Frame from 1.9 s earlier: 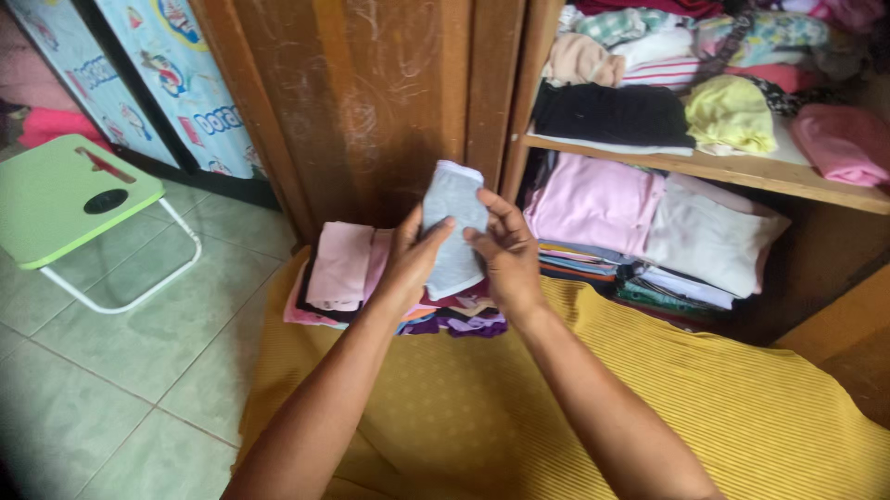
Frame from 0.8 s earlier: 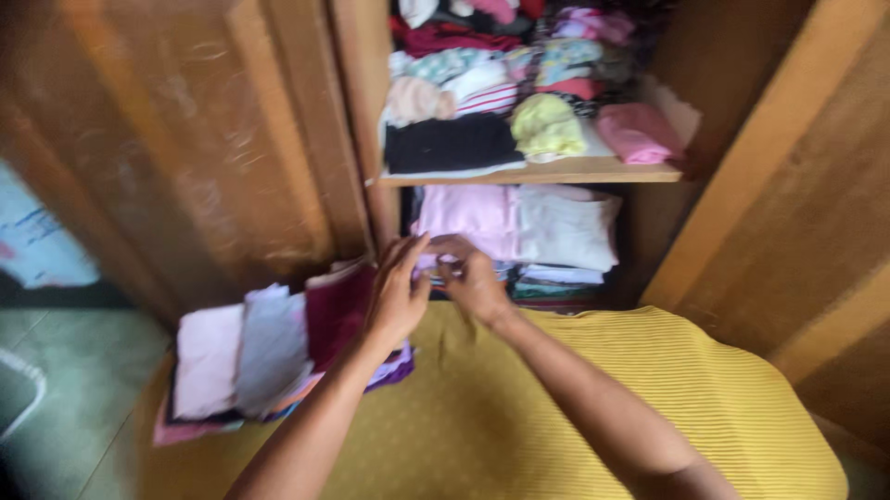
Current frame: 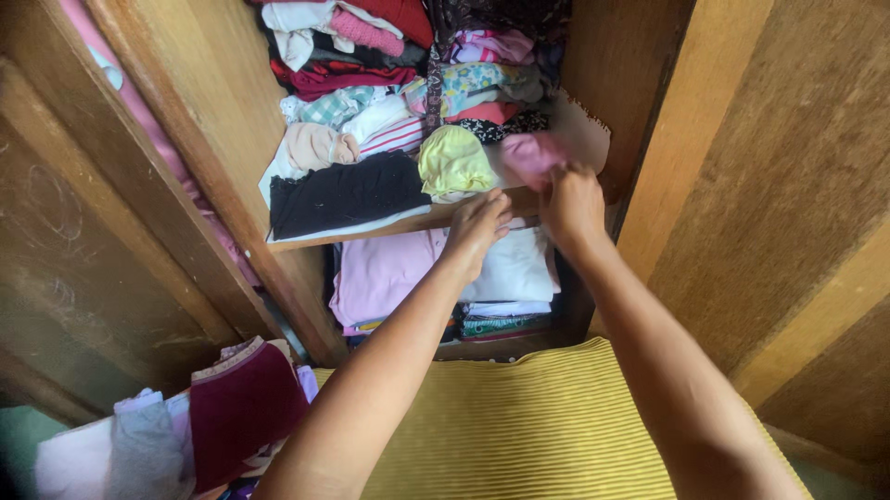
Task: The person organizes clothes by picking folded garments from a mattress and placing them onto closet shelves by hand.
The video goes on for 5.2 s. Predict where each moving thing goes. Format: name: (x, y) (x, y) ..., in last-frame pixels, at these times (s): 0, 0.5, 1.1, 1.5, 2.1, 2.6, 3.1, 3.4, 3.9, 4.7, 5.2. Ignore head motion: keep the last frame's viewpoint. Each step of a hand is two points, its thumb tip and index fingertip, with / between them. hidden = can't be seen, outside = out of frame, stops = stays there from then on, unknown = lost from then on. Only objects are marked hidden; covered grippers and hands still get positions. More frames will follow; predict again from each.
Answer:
pink folded shorts: (534, 157) (421, 309) (218, 385) (235, 389) (271, 360) stops
yellow folded shorts: (455, 162) (455, 162) (455, 162) (455, 162) (456, 157) (477, 144) (340, 309) (227, 382) (204, 392) (216, 388) (216, 388)
cream folded underwear: hidden hidden hidden hidden hidden (450, 180) (450, 180) (450, 180) (450, 180) (462, 161) (436, 178)
left hand: (502, 197)/(499, 188) (410, 306)/(405, 260) (224, 416)/(209, 373) (246, 405)/(237, 365) (419, 254)/(417, 218) (440, 216)/(429, 193) (330, 319)/(340, 304) (217, 395)/(180, 358) (208, 426)/(182, 388) (438, 245)/(424, 199) (430, 212)/(428, 207)
right hand: (545, 183)/(551, 180) (442, 308)/(442, 291) (236, 415)/(222, 380) (268, 401)/(251, 373) (475, 184)/(471, 146) (504, 145)/(501, 140) (360, 330)/(350, 302) (240, 405)/(239, 361) (233, 415)/(227, 378) (456, 190)/(471, 175) (465, 200)/(471, 200)

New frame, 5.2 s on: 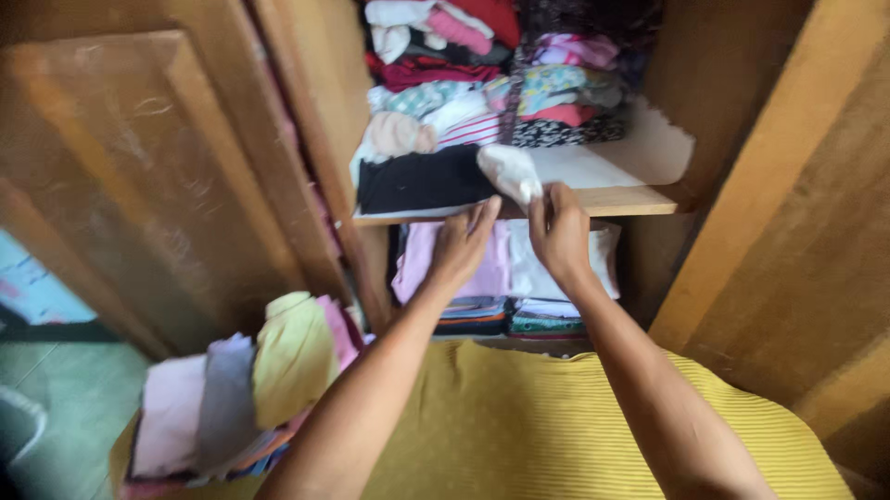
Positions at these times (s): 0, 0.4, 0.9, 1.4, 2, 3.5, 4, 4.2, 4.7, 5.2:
cream folded underwear: (510, 174) (416, 279) (241, 389) (186, 403) (220, 396) stops
black folded shorts: (423, 181) (423, 181) (423, 181) (423, 181) (429, 171) (450, 417) (457, 416) stops
white lace-trimmed shorts: (414, 212) (414, 212) (414, 212) (414, 212) (414, 212) (414, 212) (414, 212) (414, 212) (424, 202) (460, 404)
left hand: (500, 207)/(495, 202) (415, 295)/(413, 266) (239, 394)/(190, 348) (264, 381)/(253, 339) (423, 279)/(424, 250) (420, 445)/(412, 402) (426, 427)/(424, 401) (435, 357)/(435, 338) (419, 267)/(435, 260) (422, 423)/(421, 393)
right hand: (536, 198)/(542, 198) (453, 284)/(452, 271) (260, 388)/(244, 353) (294, 358)/(282, 342) (454, 192)/(452, 183) (505, 432)/(509, 387) (495, 338)/(493, 300) (472, 245)/(469, 211) (475, 215)/(470, 210) (507, 462)/(499, 445)

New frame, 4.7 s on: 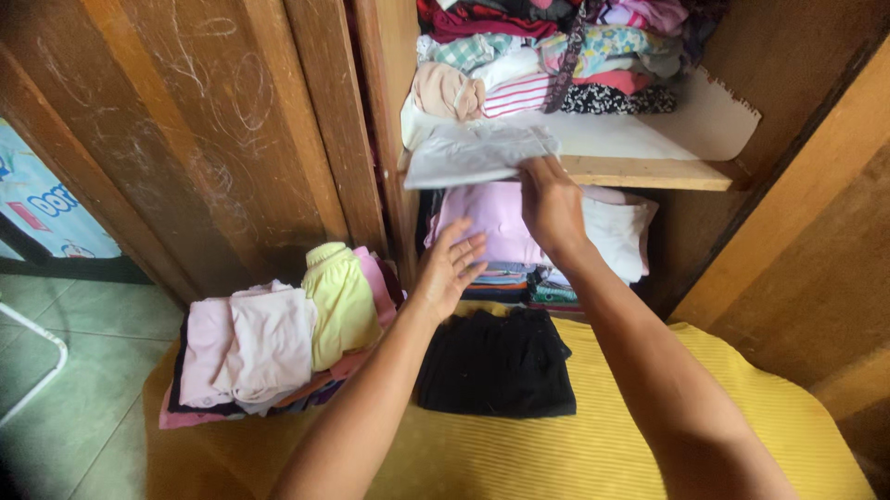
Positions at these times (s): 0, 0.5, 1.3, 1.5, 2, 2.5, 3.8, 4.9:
cream folded underwear: (267, 342) (267, 342) (267, 342) (267, 342) (267, 342) (267, 342) (280, 376) (453, 150)
white lace-trimmed shorts: (480, 154) (497, 367) (523, 381) (524, 385) (529, 384) (524, 394) stops
left hand: (458, 225)/(471, 221) (449, 381)/(447, 352) (468, 393)/(459, 360) (473, 390)/(459, 359) (478, 398)/(465, 375) (390, 408)/(385, 387) (287, 364)/(270, 331) (424, 172)/(419, 102)
right hand: (523, 173)/(519, 168) (543, 417)/(535, 400) (580, 398)/(587, 354) (576, 398)/(591, 357) (583, 414)/(591, 366) (478, 382)/(470, 361) (313, 371)/(311, 352) (477, 157)/(494, 98)

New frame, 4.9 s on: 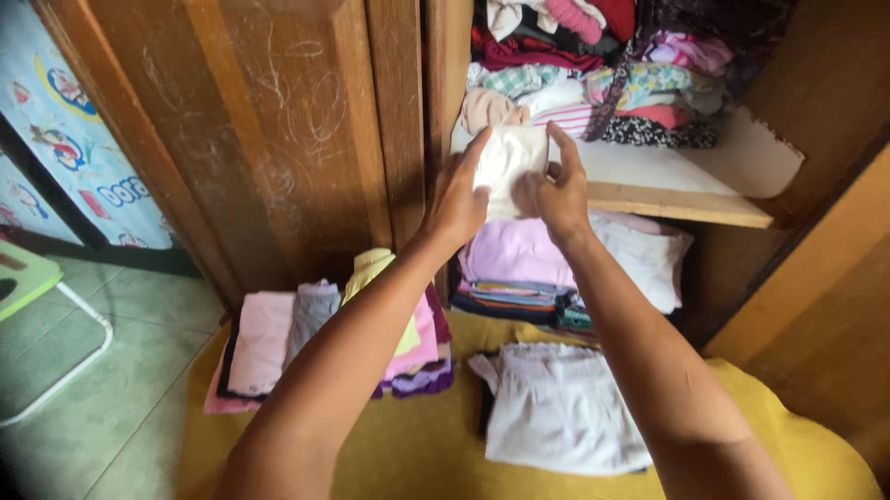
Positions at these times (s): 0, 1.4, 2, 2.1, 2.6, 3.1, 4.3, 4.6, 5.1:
pink folded shorts: (420, 340) (420, 340) (420, 340) (420, 340) (420, 340) (420, 340) (384, 319) (386, 326) (407, 348)
yellow folded shorts: (373, 278) (379, 304) (388, 321) (397, 320) (494, 221) (508, 148) (484, 172) stops
cream folded underwear: (510, 171) (457, 186) stops
left hand: (480, 190)/(485, 126) (362, 300)/(355, 269) (382, 308)/(368, 272) (391, 308)/(380, 276) (477, 238)/(462, 202) (474, 151)/(486, 110) (377, 330)/(351, 291) (375, 332)/(357, 289) (385, 337)/(382, 292)
right hand: (530, 179)/(551, 127) (411, 300)/(407, 288) (408, 313)/(407, 305) (420, 315)/(417, 301) (512, 216)/(531, 185) (522, 146)/(527, 122) (420, 324)/(423, 302) (412, 335)/(421, 304) (432, 321)/(432, 298)

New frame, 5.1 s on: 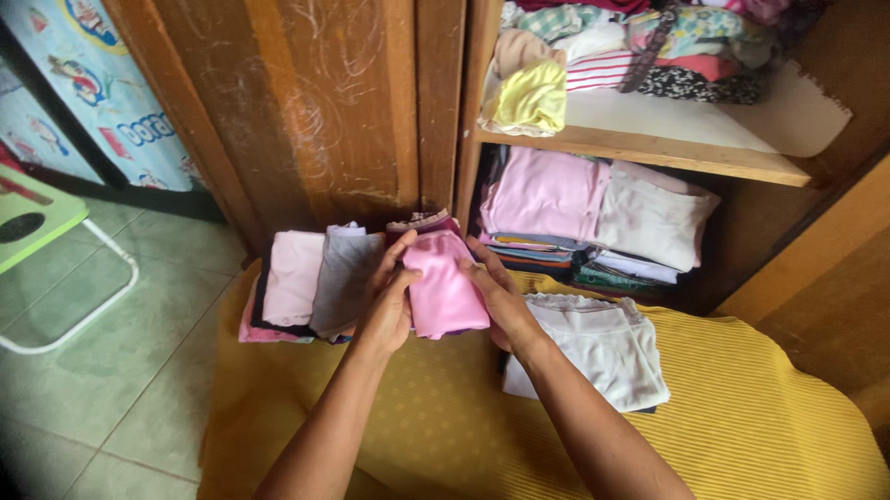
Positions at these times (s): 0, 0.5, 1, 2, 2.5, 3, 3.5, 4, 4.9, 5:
pink folded shorts: (444, 285) (540, 227) (556, 66) (536, 85) stops
maroon folded underwear: (431, 225) (431, 225) (431, 225) (449, 249) (416, 270) (455, 292) (642, 123) (587, 114) (590, 124) (590, 124)
beige folded underwear: hidden hidden hidden hidden hidden (433, 236) (433, 236) (433, 236) (433, 236) (430, 270)
left hand: (419, 276)/(415, 234) (515, 226)/(508, 188) (523, 68)/(526, 13) (430, 231)/(427, 208) (412, 274)/(379, 229) (437, 284)/(410, 239) (583, 138)/(574, 84) (560, 128)/(561, 96) (421, 270)/(405, 234) (420, 282)/(400, 245)
right hand: (467, 261)/(464, 242) (557, 219)/(560, 180) (569, 82)/(588, 25) (483, 248)/(477, 228) (441, 273)/(444, 269) (476, 295)/(473, 270) (646, 124)/(664, 101) (594, 121)/(621, 83) (453, 267)/(463, 257) (445, 270)/(455, 260)

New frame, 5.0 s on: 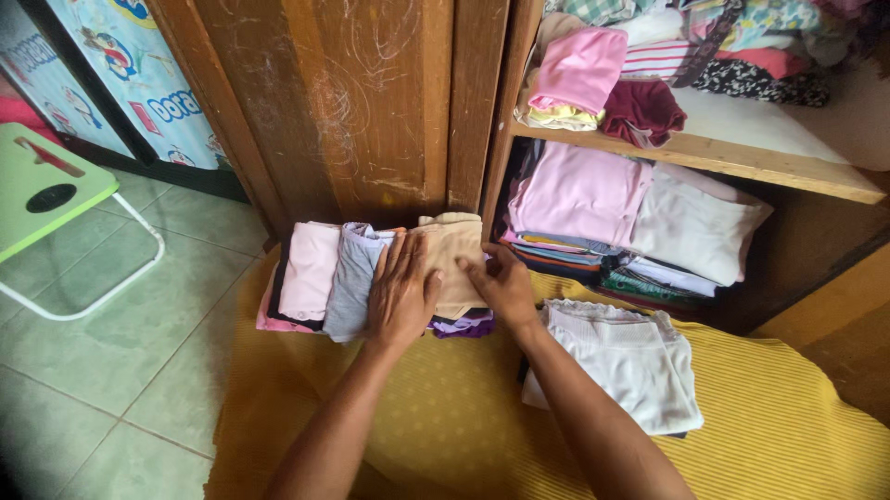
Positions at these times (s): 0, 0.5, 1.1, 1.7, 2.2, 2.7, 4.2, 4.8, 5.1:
beige folded underwear: (451, 264) (448, 274) (622, 192) (641, 83) (654, 85) stops
black underwear with lettered waistband: hidden hidden (452, 245) (452, 245) (452, 245) (453, 267) (674, 101) (646, 88) (663, 76)
left hand: (438, 273)/(420, 233) (443, 278)/(418, 231) (564, 232)/(556, 170) (618, 134)/(620, 103) (534, 203)/(540, 164) (458, 305)/(444, 270) (633, 119)/(643, 35) (629, 103)/(623, 89) (551, 163)/(558, 133)
right hand: (465, 262)/(477, 252) (471, 268)/(474, 259) (628, 195)/(636, 173) (641, 106)/(663, 68) (596, 193)/(601, 165) (460, 282)/(478, 271) (687, 120)/(696, 93) (652, 104)/(656, 91) (587, 200)/(587, 178)

